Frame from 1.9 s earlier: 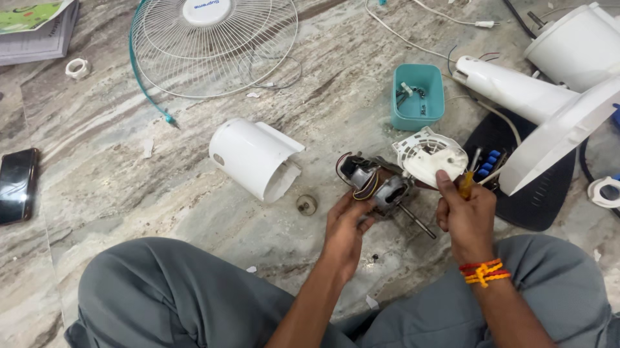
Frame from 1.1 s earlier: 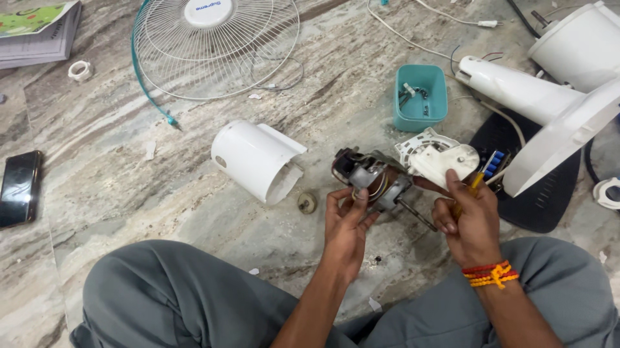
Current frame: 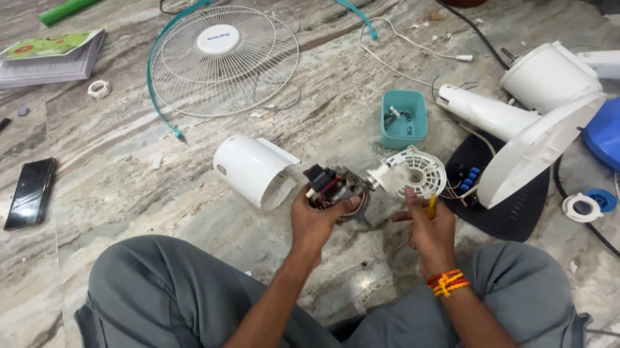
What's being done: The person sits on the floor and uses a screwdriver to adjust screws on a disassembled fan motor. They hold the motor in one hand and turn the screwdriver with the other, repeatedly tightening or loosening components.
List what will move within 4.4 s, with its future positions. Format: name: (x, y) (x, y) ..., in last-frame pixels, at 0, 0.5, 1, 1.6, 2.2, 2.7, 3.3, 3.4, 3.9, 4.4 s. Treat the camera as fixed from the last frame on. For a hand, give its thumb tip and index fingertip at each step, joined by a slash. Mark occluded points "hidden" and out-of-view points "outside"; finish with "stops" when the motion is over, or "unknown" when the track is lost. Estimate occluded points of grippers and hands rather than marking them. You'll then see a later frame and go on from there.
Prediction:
dark metal fan motor: (336, 190) (326, 194) (326, 191) (334, 193) (338, 192) (339, 192) (346, 195) (343, 195) (342, 196) (349, 200)
yellow-handled screwdriver: (432, 204) (446, 209) (397, 215) (389, 207) (385, 199) (381, 198) hidden hidden hidden hidden
round white vented motor plate: (415, 174) (389, 177) stops
left hand: (356, 199)/(336, 181) (348, 202)/(323, 186) (348, 203)/(315, 181) (358, 210)/(316, 179) (364, 214)/(319, 175) (364, 214)/(317, 175) (363, 219)/(322, 177) (364, 216)/(322, 177) (365, 217)/(322, 178) (370, 222)/(329, 181)
right hand: (409, 193)/(408, 202) (424, 207)/(434, 217) (388, 222)/(392, 213) (388, 212)/(393, 206) (382, 203)/(387, 199) (379, 203)/(388, 198) (386, 196)/(401, 183) (378, 190)/(391, 178) (382, 196)/(386, 194) (382, 199)/(388, 188)

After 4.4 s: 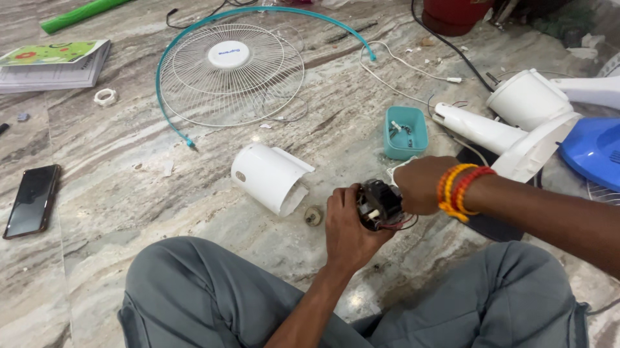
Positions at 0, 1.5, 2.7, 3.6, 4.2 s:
right hand: (411, 203)/(415, 194) (424, 207)/(437, 203) (421, 203)/(433, 199) (418, 200)/(430, 191) (421, 203)/(421, 198)

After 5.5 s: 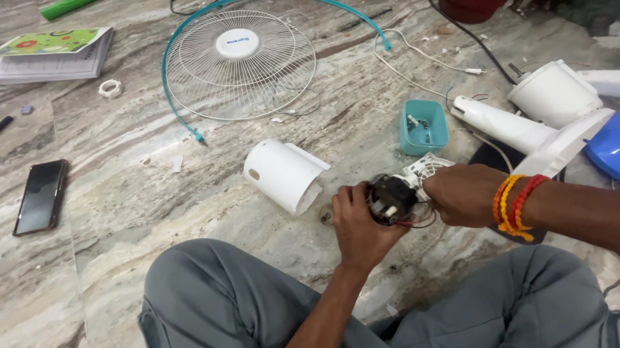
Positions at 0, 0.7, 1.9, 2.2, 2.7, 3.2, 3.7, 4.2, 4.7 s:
dark metal fan motor: (391, 199) (380, 196) (384, 197) (383, 197) (384, 198) (384, 198) (385, 197) (388, 199) (378, 197)
left hand: (408, 220)/(369, 187) (406, 211)/(361, 185) (404, 216)/(362, 189) (402, 216)/(361, 189) (404, 215)/(362, 189) (406, 215)/(362, 190) (406, 216)/(363, 189) (410, 219)/(365, 186) (401, 211)/(353, 183)
right hand: (450, 207)/(451, 206) (435, 201)/(435, 201) (440, 196)/(440, 193) (445, 196)/(447, 195) (440, 195)/(444, 192) (438, 196)/(438, 193) (441, 196)/(448, 195) (420, 192)/(429, 184) (442, 193)/(439, 192)

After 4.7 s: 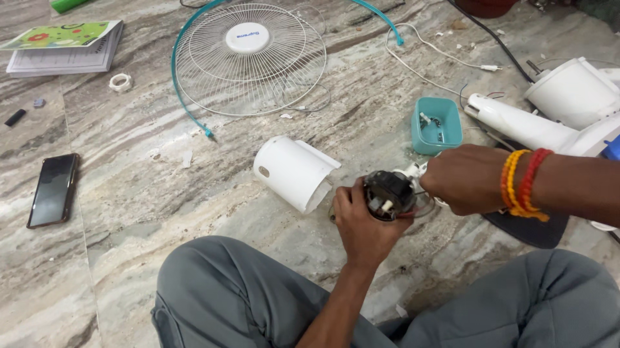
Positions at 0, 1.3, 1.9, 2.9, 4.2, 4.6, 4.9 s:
dark metal fan motor: (389, 195) (401, 198) (403, 199) (398, 198) (402, 200) stops
left hand: (413, 211)/(364, 181) (422, 219)/(376, 179) (423, 221)/(377, 181) (421, 218)/(375, 181) (424, 220)/(378, 180) stops
right hand: (457, 194)/(454, 193) (446, 198)/(454, 199) (448, 199)/(465, 207) (470, 202)/(478, 202) (456, 203)/(475, 202) (446, 193)/(455, 193) (443, 195)/(455, 199)

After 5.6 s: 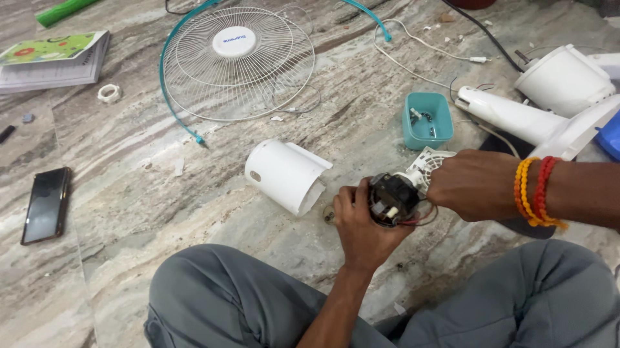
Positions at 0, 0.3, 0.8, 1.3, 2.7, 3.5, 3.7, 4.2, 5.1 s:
dark metal fan motor: (394, 198) (392, 197) (380, 193) (395, 205) (417, 222) (416, 222) (416, 223) (420, 225) (413, 216)
yellow-handled screwdriver: hidden hidden (416, 190) (460, 188) (448, 193) (443, 195) (440, 194) hidden hidden
left hand: (418, 218)/(370, 181) (415, 218)/(368, 179) (403, 206)/(356, 178) (418, 226)/(378, 182) (430, 255)/(405, 192) (432, 253)/(401, 191) (426, 253)/(404, 192) (427, 256)/(409, 195) (424, 244)/(398, 188)
right hand: (458, 197)/(459, 200) (456, 193)/(467, 192) (437, 193)/(453, 190) (460, 198)/(462, 187) (450, 201)/(462, 198) (445, 204)/(460, 198) (448, 202)/(458, 198) (446, 196)/(465, 194) (454, 196)/(454, 197)

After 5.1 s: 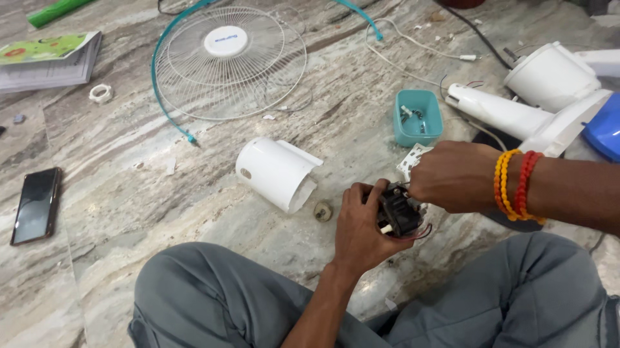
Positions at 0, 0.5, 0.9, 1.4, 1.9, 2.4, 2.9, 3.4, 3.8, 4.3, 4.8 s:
dark metal fan motor: (401, 210) (408, 214) (404, 212) (403, 212) (406, 210) (418, 221) (410, 213) (401, 209) (401, 205) (405, 211) (407, 212)
left hand: (413, 237)/(387, 182) (414, 243)/(394, 187) (416, 238)/(391, 183) (414, 240)/(388, 184) (417, 239)/(389, 183) (426, 252)/(406, 191) (424, 241)/(392, 185) (415, 239)/(383, 182) (418, 228)/(381, 180) (419, 237)/(388, 183) (416, 238)/(390, 186)
right hand: (441, 190)/(441, 191) (430, 185)/(443, 186) (431, 194)/(438, 186) (448, 193)/(451, 194) (438, 190)/(441, 186) (442, 208)/(449, 205) (442, 204)/(445, 202) (444, 190)/(446, 183) (433, 194)/(434, 186) (430, 184)/(432, 177) (441, 192)/(442, 186)

